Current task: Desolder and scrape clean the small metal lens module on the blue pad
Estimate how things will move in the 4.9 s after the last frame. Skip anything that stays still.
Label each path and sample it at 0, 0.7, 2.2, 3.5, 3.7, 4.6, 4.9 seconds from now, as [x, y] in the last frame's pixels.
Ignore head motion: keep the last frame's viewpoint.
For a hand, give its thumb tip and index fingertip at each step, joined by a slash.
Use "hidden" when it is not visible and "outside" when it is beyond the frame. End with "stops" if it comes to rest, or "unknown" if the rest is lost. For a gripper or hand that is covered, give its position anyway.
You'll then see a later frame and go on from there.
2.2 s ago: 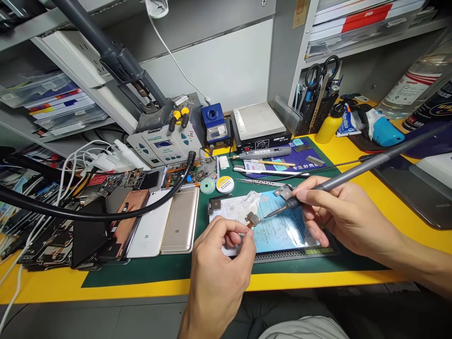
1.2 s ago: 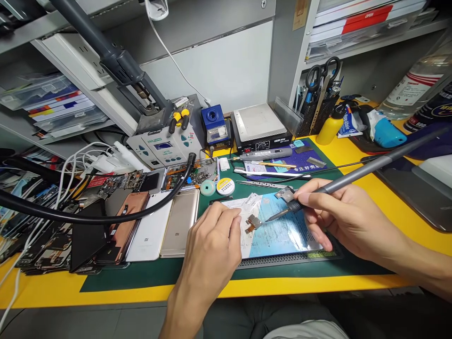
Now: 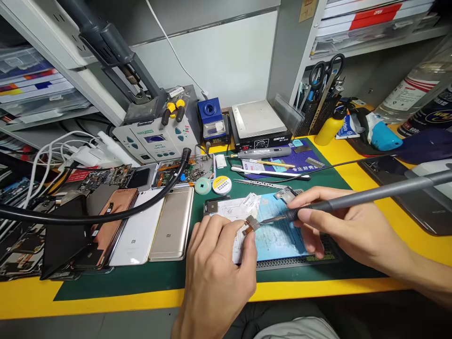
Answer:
grey soldering iron: [340, 202] [342, 221] [342, 228] stops
left hand: [244, 232]/[248, 227] [246, 230]/[250, 233] [243, 228]/[245, 240] stops
right hand: [291, 210]/[288, 211] [294, 223]/[292, 224] [296, 226]/[289, 229] [293, 225]/[286, 228] stops

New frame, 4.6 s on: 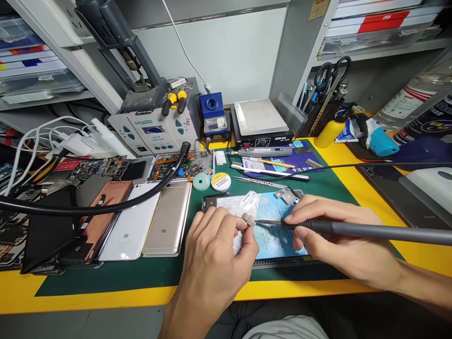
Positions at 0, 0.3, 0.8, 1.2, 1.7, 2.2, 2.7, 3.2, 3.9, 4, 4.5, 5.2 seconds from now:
grey soldering iron: [343, 228] [344, 228] [344, 229] [345, 230] [344, 226] [342, 224] [342, 225] [343, 225] [344, 214] stops
left hand: [241, 225]/[244, 236] [241, 225]/[244, 236] [240, 227]/[244, 236] [240, 226]/[244, 235] [241, 228]/[246, 226] [242, 226]/[246, 231] [242, 227]/[245, 233] [241, 227]/[245, 232] [242, 227]/[244, 233] [240, 227]/[243, 234] [242, 228]/[244, 234] [241, 226]/[245, 238]
right hand: [295, 225]/[289, 228] [294, 223]/[288, 226] [296, 226]/[289, 230] [296, 225]/[288, 228] [295, 226]/[289, 227] [295, 224]/[289, 226] [296, 225]/[290, 228] [295, 226]/[289, 227] [294, 218]/[292, 218] [294, 213]/[294, 216] [285, 212]/[292, 218] [287, 215]/[291, 218]

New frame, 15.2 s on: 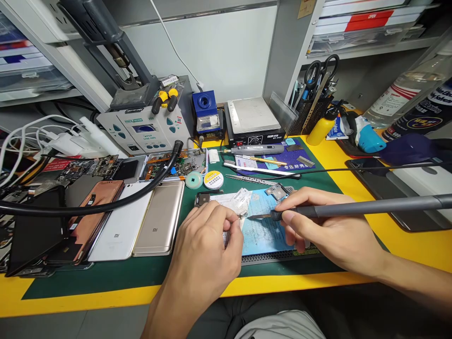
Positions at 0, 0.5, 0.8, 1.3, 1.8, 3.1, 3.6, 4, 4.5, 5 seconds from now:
grey soldering iron: [332, 210] [331, 209] [331, 209] [334, 209] [344, 199] [342, 219] [328, 227] [328, 236] [327, 239] [327, 241]
right hand: [277, 210]/[278, 215] [277, 210]/[277, 216] [275, 209]/[277, 214] [276, 214]/[280, 217] [284, 203]/[288, 212] [281, 223]/[279, 222] [285, 223]/[279, 229] [285, 228]/[278, 234] stops

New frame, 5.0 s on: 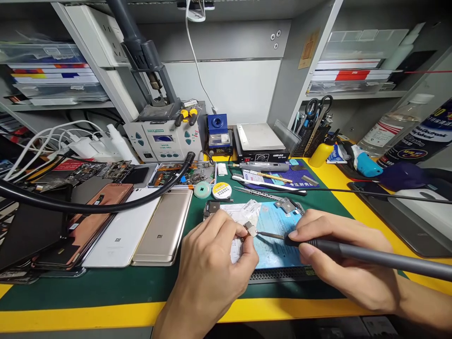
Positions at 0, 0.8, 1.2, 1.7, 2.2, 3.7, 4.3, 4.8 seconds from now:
grey soldering iron: [345, 250] [344, 242] [344, 244] [343, 240] [343, 240] [334, 206] stops
left hand: [241, 233]/[244, 242] [241, 235]/[244, 232] [241, 235]/[247, 230] [239, 233]/[245, 224] [240, 234]/[246, 226] stops
right hand: [299, 241]/[292, 244] [297, 235]/[291, 236] [298, 237]/[292, 240] [295, 233]/[291, 235] [295, 232]/[290, 235] [284, 204]/[294, 218] [279, 216]/[293, 222] [286, 203]/[293, 216]

